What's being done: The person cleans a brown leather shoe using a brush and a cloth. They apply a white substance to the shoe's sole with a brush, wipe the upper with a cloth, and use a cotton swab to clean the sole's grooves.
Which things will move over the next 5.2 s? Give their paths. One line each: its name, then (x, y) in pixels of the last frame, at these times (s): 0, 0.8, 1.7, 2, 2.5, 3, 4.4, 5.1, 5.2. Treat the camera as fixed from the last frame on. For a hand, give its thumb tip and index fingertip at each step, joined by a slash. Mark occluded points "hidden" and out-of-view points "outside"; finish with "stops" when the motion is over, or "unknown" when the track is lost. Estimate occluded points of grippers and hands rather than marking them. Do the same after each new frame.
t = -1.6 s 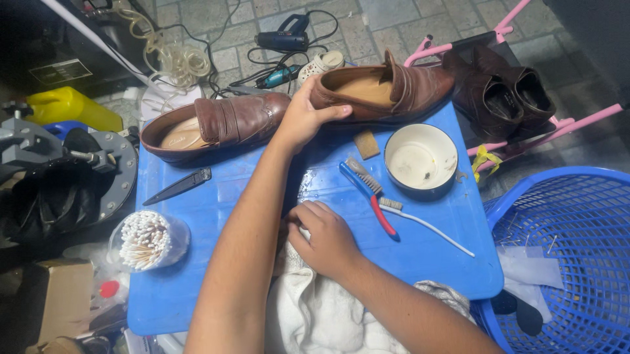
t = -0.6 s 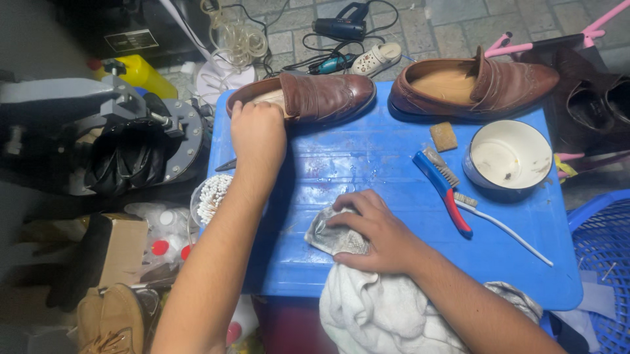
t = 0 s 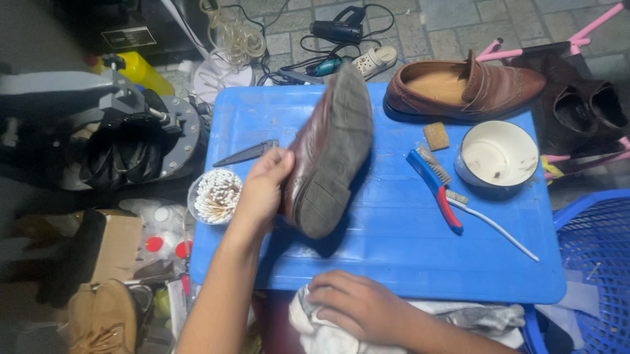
brown leather loafer: (329, 152) (342, 182) (344, 179) (340, 182) (346, 181) (347, 185) (330, 198) stops
blue and red scrub brush: (436, 188) (436, 188) (439, 176) (430, 177) (503, 144) (509, 139) (519, 136) (407, 179) (406, 173)
stained white cloth: (379, 325) (406, 325) (438, 339) stops
single cotton swab: hidden hidden hidden hidden hidden (387, 200) (490, 213) (504, 192) (504, 192)
left hand: (288, 151)/(299, 157) (307, 191)/(304, 173) (338, 221)/(311, 176) (337, 221)/(309, 179) (341, 222)/(316, 177) (333, 235)/(317, 179) (474, 224)/(482, 206) (342, 239)/(316, 179) (342, 238)/(316, 180)
right hand: (318, 322)/(307, 297) (339, 350)/(325, 338) (441, 216)/(453, 199) (443, 206)/(436, 185) (522, 157)/(515, 146) (512, 156)/(522, 138) (534, 149)/(533, 141) (410, 194)/(414, 171) (405, 187)/(414, 169)

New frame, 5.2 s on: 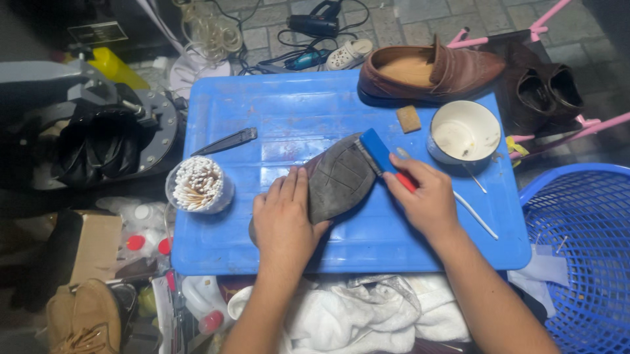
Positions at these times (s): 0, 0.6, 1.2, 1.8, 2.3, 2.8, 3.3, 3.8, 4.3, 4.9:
brown leather loafer: (317, 190) (321, 189) (325, 188) (333, 186) (329, 186) (323, 185) stops
blue and red scrub brush: (386, 161) (366, 179) (395, 175) (479, 135) (480, 129) (381, 173) (370, 181) (387, 152) (377, 148) (356, 163)
right hand: (385, 173)/(392, 156) (365, 197)/(372, 180) (395, 190)/(405, 169) (473, 150)/(486, 131) (475, 144)/(483, 130) (382, 188)/(389, 174) (373, 198)/(381, 182) (381, 163)/(391, 153) (374, 159)/(382, 150) (356, 178)/(364, 162)

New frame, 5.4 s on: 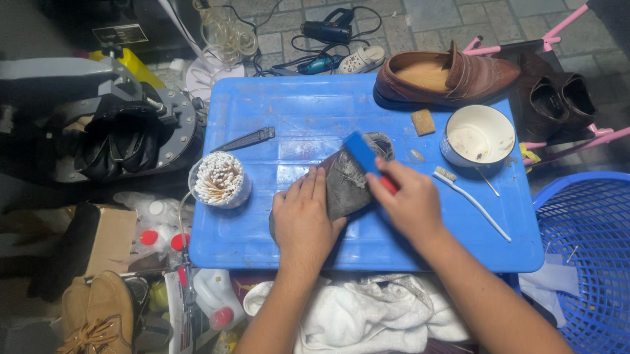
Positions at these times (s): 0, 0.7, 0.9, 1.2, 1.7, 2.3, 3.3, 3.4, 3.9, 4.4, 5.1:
blue and red scrub brush: (370, 163) (491, 143) (483, 138) (492, 131) (411, 153) (390, 176) (400, 172) (399, 165) (400, 161) (407, 156) (364, 179)
right hand: (370, 179)/(378, 164) (488, 157)/(500, 140) (480, 152)/(493, 137) (488, 148)/(503, 136) (415, 161)/(417, 157) (393, 189)/(400, 175) (397, 186)/(406, 175) (395, 177)/(404, 166) (396, 173)/(405, 164) (405, 164)/(413, 158) (364, 194)/(374, 180)

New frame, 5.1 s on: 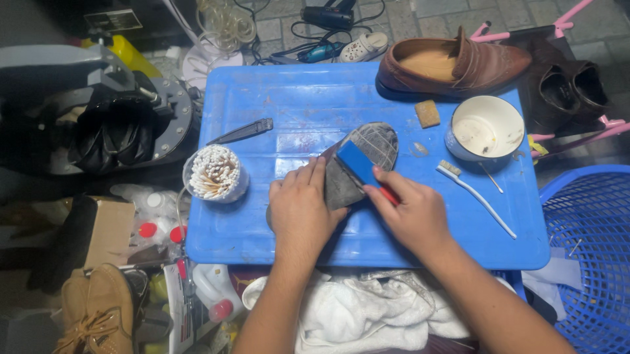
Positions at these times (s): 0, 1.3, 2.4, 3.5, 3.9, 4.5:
blue and red scrub brush: (367, 172) (388, 155) (391, 146) (381, 167) (377, 164) (381, 155)
right hand: (367, 187)/(377, 172) (387, 172)/(397, 160) (387, 156)/(399, 145) (380, 184)/(389, 167) (375, 180)/(385, 164) (379, 172)/(389, 155)

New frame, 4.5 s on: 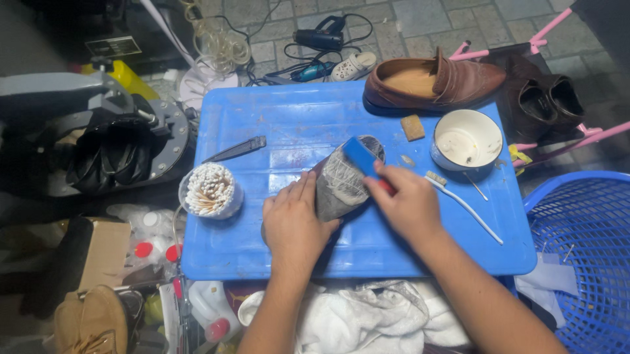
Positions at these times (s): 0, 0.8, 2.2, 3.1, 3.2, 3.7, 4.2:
brown leather loafer: (330, 189) (330, 188) (318, 197) (315, 199) (316, 199) (319, 197) (320, 194)
blue and red scrub brush: (369, 166) (394, 167) (356, 171) (342, 193) (360, 167) (358, 163) (348, 193)
left hand: (337, 223)/(309, 171) (337, 225)/(308, 172) (327, 234)/(298, 183) stops
right hand: (367, 182)/(376, 166) (392, 183)/(399, 171) (360, 188)/(365, 173) (349, 211)/(353, 195) (358, 186)/(364, 171) (361, 180)/(368, 165) (356, 211)/(360, 195)

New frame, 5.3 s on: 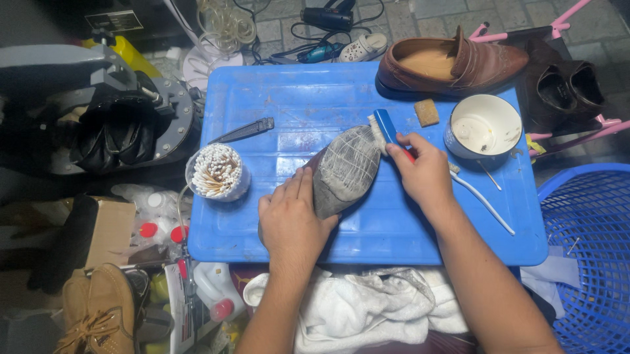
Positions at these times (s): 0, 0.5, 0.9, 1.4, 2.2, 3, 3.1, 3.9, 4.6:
blue and red scrub brush: (391, 139) (389, 151) (375, 184) (351, 195) (367, 147) (353, 171) (373, 146) (364, 185) (388, 148)
right hand: (388, 147)/(396, 140) (385, 162)/(393, 153) (374, 201)/(381, 186) (351, 214)/(356, 195) (363, 165)/(372, 151) (355, 193)/(362, 175) (369, 164)/(377, 149) (364, 204)/(370, 188) (385, 162)/(393, 151)

